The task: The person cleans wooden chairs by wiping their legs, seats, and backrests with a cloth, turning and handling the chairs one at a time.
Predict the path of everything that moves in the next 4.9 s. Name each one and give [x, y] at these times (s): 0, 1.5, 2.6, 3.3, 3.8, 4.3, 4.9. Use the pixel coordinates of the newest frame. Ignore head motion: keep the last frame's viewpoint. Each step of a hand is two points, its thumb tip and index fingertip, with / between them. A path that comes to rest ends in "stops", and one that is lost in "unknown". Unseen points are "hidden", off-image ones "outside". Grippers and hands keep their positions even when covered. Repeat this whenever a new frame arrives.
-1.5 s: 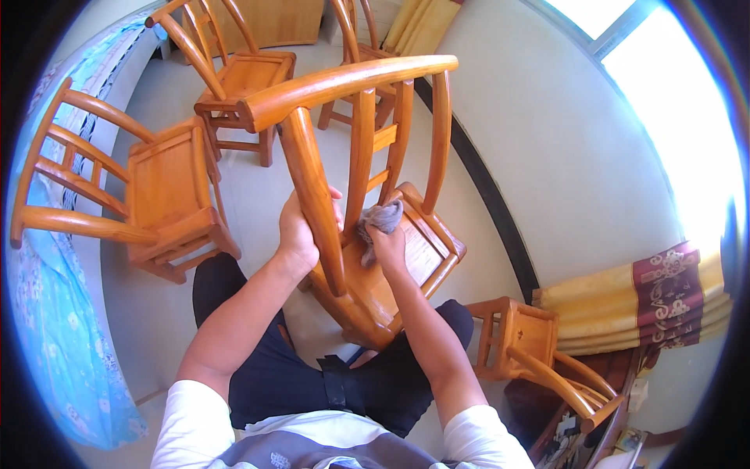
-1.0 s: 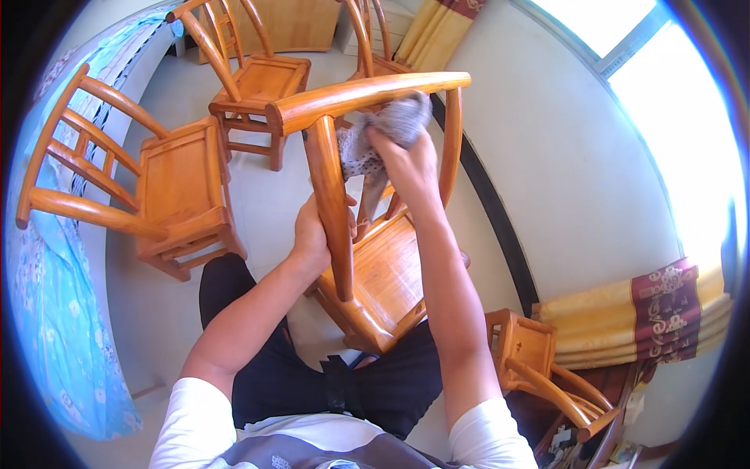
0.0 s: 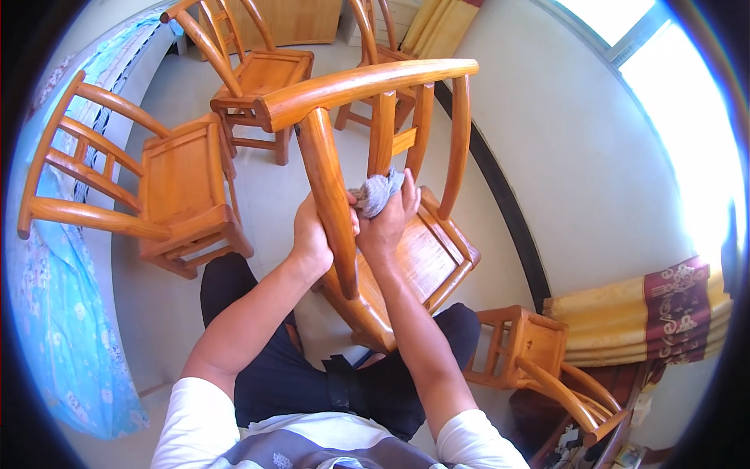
gray dotted cleaning cloth: [377, 193] [379, 214] [369, 229] [363, 266] [359, 234] [343, 204] [337, 253]
left hand: [320, 187]/[348, 199] [322, 186]/[349, 200] [319, 179]/[329, 184] [324, 184]/[333, 186] [351, 190]/[360, 203] [328, 191]/[324, 176] [333, 243]/[331, 238]
right hand: [359, 198]/[387, 175] [354, 207]/[368, 204] [372, 243]/[370, 214] [371, 277]/[362, 258] [362, 243]/[362, 223] [416, 218]/[407, 213] [408, 223]/[399, 221]

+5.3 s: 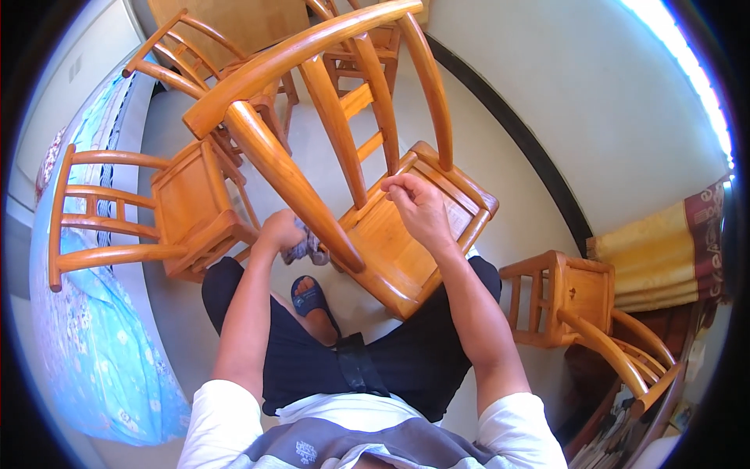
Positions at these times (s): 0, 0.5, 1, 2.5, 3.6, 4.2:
gray dotted cleaning cloth: [306, 243] [343, 204] [324, 241] [382, 178] [406, 192] [401, 176]
left hand: [303, 237]/[301, 226] [348, 209]/[341, 198] [327, 251]/[332, 235] [305, 196]/[321, 184] stops
right hand: [393, 187]/[387, 187] [392, 190]/[387, 188] [389, 190]/[386, 188] [384, 200]/[370, 173] [430, 184]/[425, 173] [415, 164]/[402, 147]

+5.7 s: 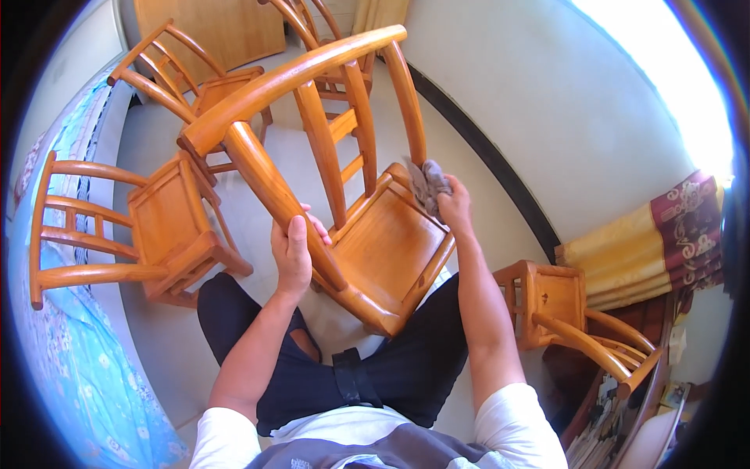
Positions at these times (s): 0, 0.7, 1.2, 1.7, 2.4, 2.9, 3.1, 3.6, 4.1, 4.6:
gray dotted cleaning cloth: [430, 186] [343, 240] [421, 180] [401, 234] [408, 231] [386, 238] [384, 239] [382, 238] [368, 248] [380, 238]
left hand: [292, 216]/[308, 210] [305, 212]/[303, 208] [302, 217]/[300, 213] [306, 215]/[304, 211] stops
right hand: [439, 195]/[437, 175] [362, 270]/[351, 257] [437, 171]/[434, 160] [428, 187]/[430, 177] [407, 214]/[408, 203] [395, 226]/[397, 239] [388, 222]/[388, 220] [391, 208]/[386, 190] [372, 235]/[359, 226] [390, 204]/[386, 194]

